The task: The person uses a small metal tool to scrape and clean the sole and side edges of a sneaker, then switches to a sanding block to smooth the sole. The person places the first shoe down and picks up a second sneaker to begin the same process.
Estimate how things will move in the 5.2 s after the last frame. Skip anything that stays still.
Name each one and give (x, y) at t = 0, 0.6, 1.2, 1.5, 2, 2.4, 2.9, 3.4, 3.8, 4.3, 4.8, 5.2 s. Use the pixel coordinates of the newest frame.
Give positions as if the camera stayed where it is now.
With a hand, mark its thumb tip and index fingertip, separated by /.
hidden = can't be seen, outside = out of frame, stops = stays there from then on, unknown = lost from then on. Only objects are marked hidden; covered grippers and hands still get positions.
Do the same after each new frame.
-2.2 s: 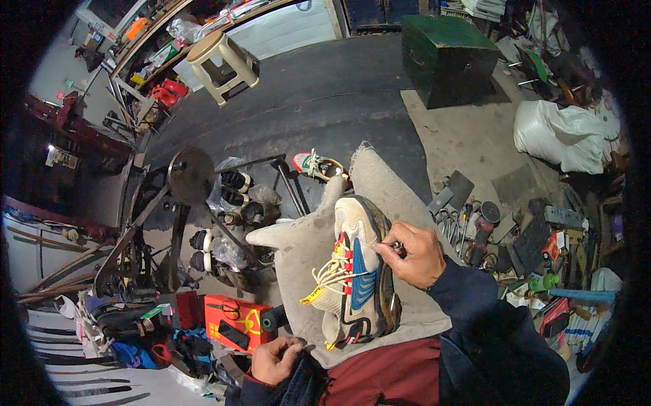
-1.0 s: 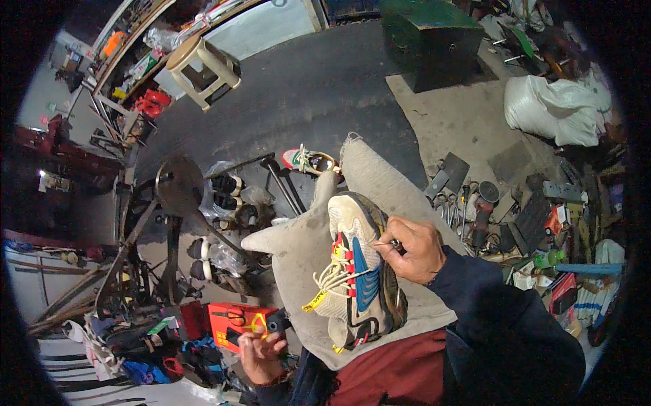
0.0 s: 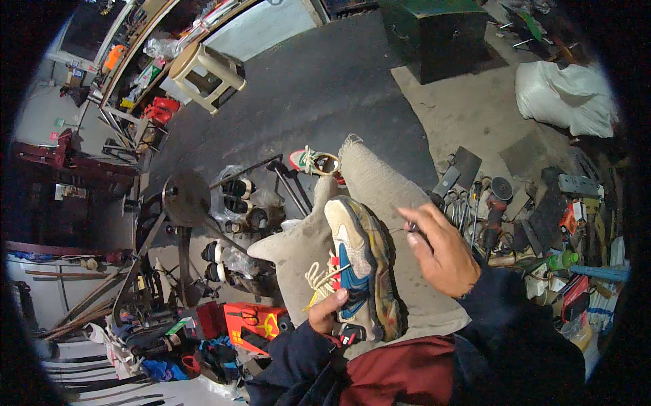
beige sneaker with blue side panel: (360, 272) (359, 271) (360, 269) (361, 268) (371, 275) (355, 268) (353, 284) (364, 277) (373, 269) (358, 271) (350, 263) (350, 271)
small metal stitching awl: (409, 223) (388, 246) (384, 233) (385, 230) (393, 228) (394, 230) (408, 232) (419, 226) (425, 218) (427, 205) (411, 201) (415, 211)
thin black stitching thread: hidden hidden hidden hidden hidden hidden (298, 323) (332, 308) (338, 310) hidden hidden hidden
left hand: (345, 293)/(360, 265) (350, 295)/(362, 266) (375, 305)/(378, 276) (377, 308)/(382, 277) (386, 312)/(394, 291) (374, 305)/(375, 269) (239, 334)/(250, 339) (332, 311)/(329, 308) (330, 314)/(340, 313) (380, 273)/(395, 241) (382, 251)/(406, 234) (380, 261)/(408, 234)
right hand: (413, 239)/(401, 217) (413, 266)/(382, 242) (403, 234)/(385, 235) (397, 231)/(376, 232) (387, 237)/(382, 235) (390, 238)/(389, 235) (412, 236)/(406, 231) (420, 231)/(415, 225) (421, 220)/(424, 218) (423, 211)/(428, 205) (410, 202)/(416, 193) (410, 219)/(411, 199)

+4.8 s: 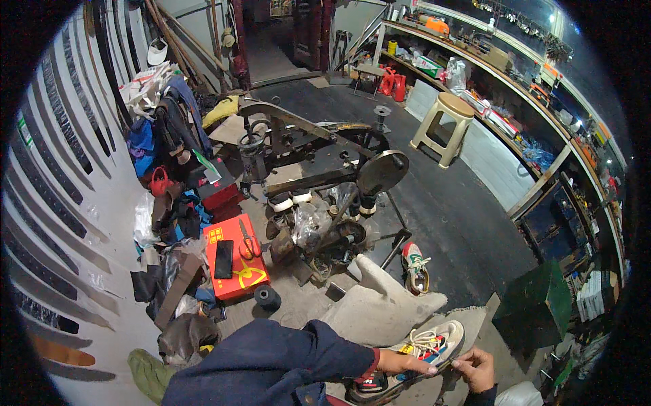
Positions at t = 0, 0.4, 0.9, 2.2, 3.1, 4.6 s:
beige sneaker with blue side panel: (419, 355) (414, 358) (412, 360) (401, 361) (417, 366) (410, 366)
thin black stitching thread: hidden hidden hidden (368, 354) (410, 353) (445, 352)
left hand: (434, 369)/(433, 373) (432, 373)/(433, 375) (431, 372)/(435, 371) (346, 329)/(338, 348) (400, 338)/(411, 336) (438, 338)/(436, 337)
right hand: (453, 364)/(459, 365) (446, 370)/(458, 365) (454, 375)/(462, 379) (426, 366)/(442, 372) (454, 381)/(461, 363) (449, 376)/(447, 378)

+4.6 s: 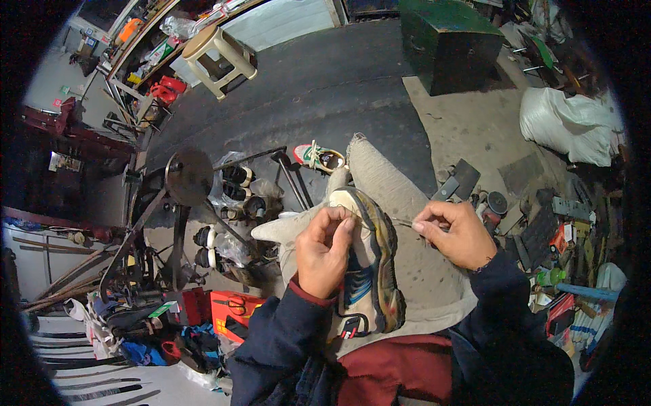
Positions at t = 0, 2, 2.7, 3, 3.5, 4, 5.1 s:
small metal stitching awl: (413, 224) (398, 219) (394, 215) (421, 215) (397, 249) (400, 246) (392, 254)
thin black stitching thread: (378, 218) (375, 219) (367, 214) (370, 216) (300, 312) (304, 323) (313, 329)
left hand: (350, 222)/(350, 222) (353, 224)/(355, 223) (350, 222)/(352, 223) (352, 223)/(356, 222) (255, 327)/(263, 323) (251, 341)/(248, 342) (287, 330)/(298, 344)
right hand: (417, 227)/(420, 228) (398, 227)/(406, 225) (385, 224)/(391, 212) (401, 225)/(402, 233) (380, 250)/(389, 248) (382, 250)/(395, 250) (378, 254)/(385, 253)

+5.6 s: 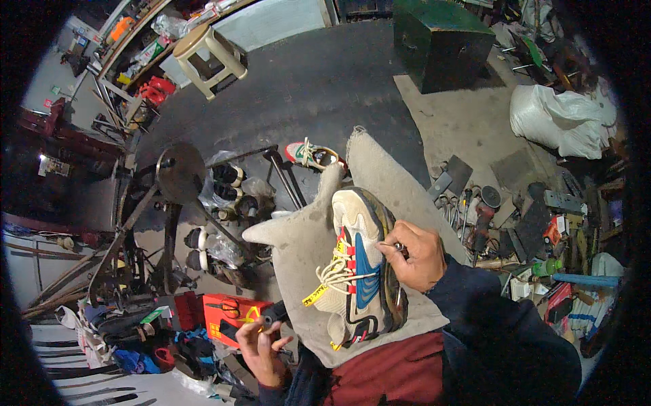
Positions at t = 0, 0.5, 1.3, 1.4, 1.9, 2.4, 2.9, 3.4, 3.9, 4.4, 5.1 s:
beige sneaker with blue side panel: (364, 268) (363, 265) (356, 261) (356, 261) (362, 254) (366, 256) (365, 254) (376, 255) (381, 254) (379, 245) (371, 241)
small metal stitching awl: (398, 246) (410, 229) (388, 232) (387, 232) (399, 230) (390, 220) (398, 217) (426, 229) (425, 224) (427, 220) (417, 208)
thin black stitching thread: (300, 325) (341, 282) (402, 209) (402, 209) (402, 209) (402, 209) (354, 260) (303, 307) (341, 330) hidden hidden
left hand: (261, 334)/(259, 328) (367, 305)/(362, 275) (334, 265)/(350, 253) (335, 265)/(346, 251) (378, 283)/(386, 260) (378, 288)/(384, 269) (375, 282)/(379, 253) (369, 316)/(362, 299) (320, 329)/(324, 327) (400, 279)/(395, 243) (395, 259)/(397, 229)
right hand: (383, 247)/(393, 244) (394, 236)/(399, 238) (408, 252)/(384, 225) (407, 250)/(384, 225) (417, 236)/(393, 226) (401, 223)/(385, 220) (395, 224)/(395, 226) (424, 238)/(420, 234) (422, 234)/(417, 228) (426, 227)/(431, 222) (415, 219)/(423, 207)

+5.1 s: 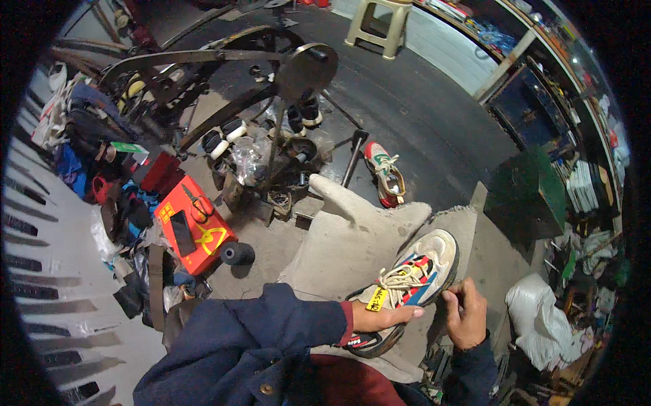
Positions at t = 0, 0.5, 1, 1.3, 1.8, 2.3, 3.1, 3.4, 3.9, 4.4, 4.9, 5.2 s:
beige sneaker with blue side panel: (409, 284) (409, 284) (403, 291) (402, 288) (399, 288) (399, 288) (422, 291) (417, 296) (412, 294) (415, 294) (399, 293) (397, 292)
small metal stitching awl: (452, 291) (452, 295) (452, 306) (447, 299) (438, 287) (448, 282) (428, 312) (436, 290) (464, 296) (452, 293) (441, 303) (432, 309)
thin black stitching thread: hidden hidden hidden (450, 296) (354, 289) (254, 280) (425, 305) (431, 288) (438, 263) (427, 266) (255, 275) (238, 293)
left hand: (422, 314)/(428, 292) (416, 316)/(423, 294) (409, 296)/(416, 301) (406, 288)/(412, 287) (298, 264)/(312, 281) (185, 202)/(185, 232) (409, 298)/(424, 296) (419, 282)/(420, 282) (431, 252)/(423, 257) (414, 244)/(411, 253) (174, 222)/(183, 231) (146, 252)/(152, 261)
right hand: (443, 296)/(456, 294) (435, 295)/(459, 301) (466, 319)/(462, 277) (505, 335)/(486, 343) (418, 288)/(442, 289) (419, 285)/(444, 285) (430, 325)/(434, 308) (435, 302)/(439, 288) (449, 289)/(450, 286) (444, 293)/(439, 296) (431, 300)/(432, 299) (423, 300)/(427, 301)

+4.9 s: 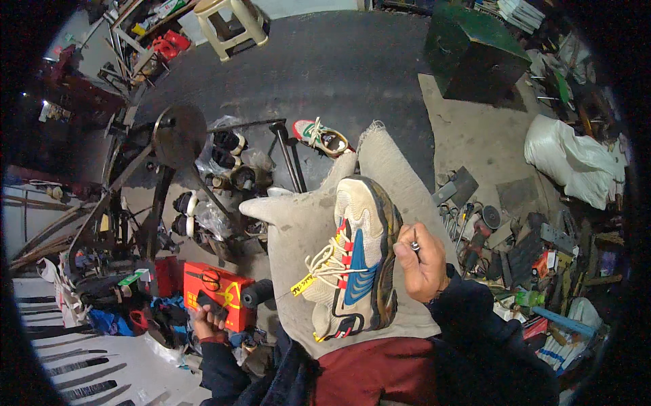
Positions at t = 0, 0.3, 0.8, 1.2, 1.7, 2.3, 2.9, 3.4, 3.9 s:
beige sneaker with blue side panel: (358, 261) (357, 261) (361, 266) (363, 265) (348, 253) (349, 253) (357, 252) (363, 251) (367, 248)
small metal stitching awl: (414, 242) (408, 253) (409, 238) (412, 236) (396, 237) (386, 234) (389, 234) (404, 236) (409, 233)
thin black stitching thread: (277, 302) (287, 320) (268, 317) hidden hidden hidden hidden (405, 256) hidden
left hand: (193, 305)/(204, 307) (199, 338)/(208, 341) (215, 318)/(206, 317) (330, 328)/(336, 289) (317, 249)/(333, 237) (316, 249)/(332, 240) (335, 255)/(351, 238) (367, 288)/(373, 251) (368, 289)/(376, 255)
right hand: (398, 247)/(402, 244) (391, 250)/(398, 248) (397, 244)/(401, 241) (398, 243)/(402, 241) (407, 257)/(395, 225) (412, 258)/(386, 226) (415, 257)/(387, 225) (420, 241)/(401, 234) (419, 241)/(403, 233)

